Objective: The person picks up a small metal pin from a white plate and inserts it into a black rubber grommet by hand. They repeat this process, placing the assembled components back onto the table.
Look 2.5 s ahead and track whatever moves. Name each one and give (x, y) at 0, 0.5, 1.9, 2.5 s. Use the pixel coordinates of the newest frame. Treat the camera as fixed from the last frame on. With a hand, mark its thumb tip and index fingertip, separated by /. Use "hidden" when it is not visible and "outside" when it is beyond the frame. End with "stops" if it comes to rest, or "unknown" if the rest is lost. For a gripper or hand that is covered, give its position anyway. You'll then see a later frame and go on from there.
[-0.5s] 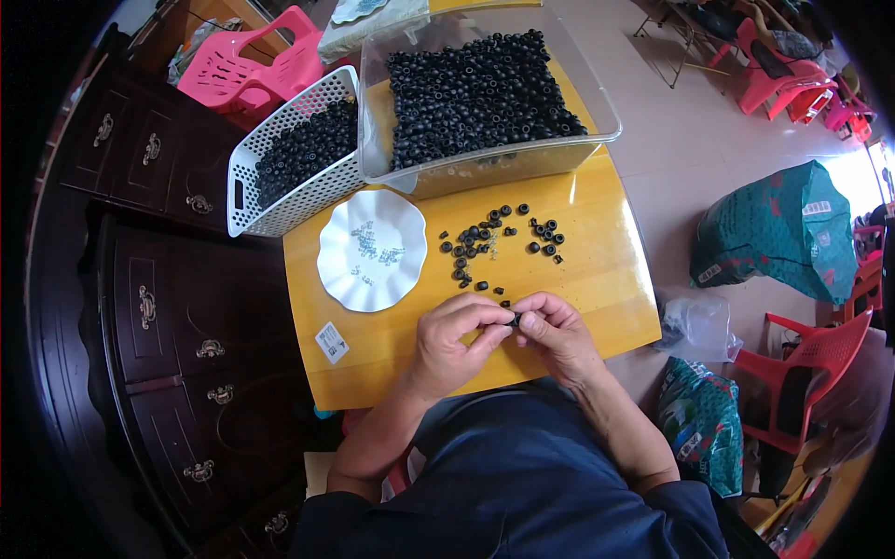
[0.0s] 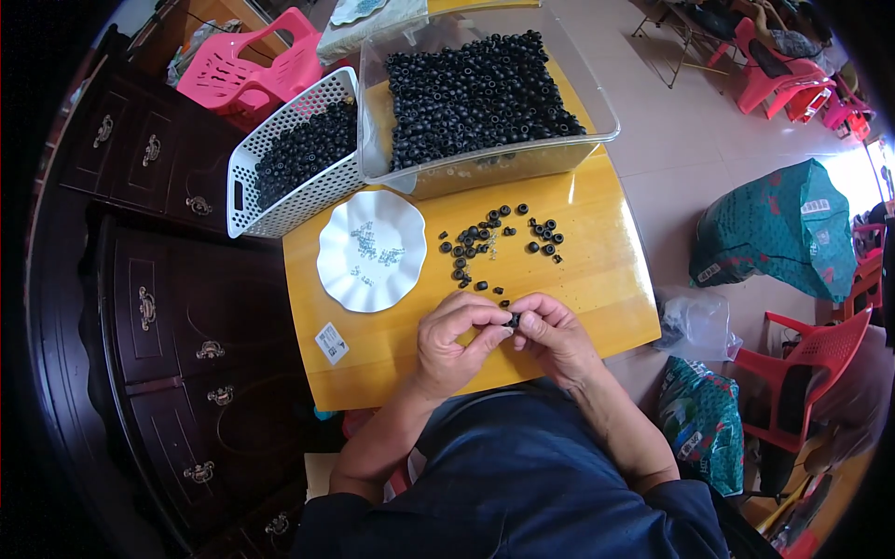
black rubber grommet: (513, 320) (513, 335) (502, 346) hidden
left hand: (505, 329)/(502, 319) (508, 350)/(508, 329) (507, 354)/(509, 338) (319, 194)/(314, 178)
right hand: (526, 317)/(514, 310) (524, 332)/(516, 319) (513, 348)/(510, 322) (522, 313)/(520, 295)

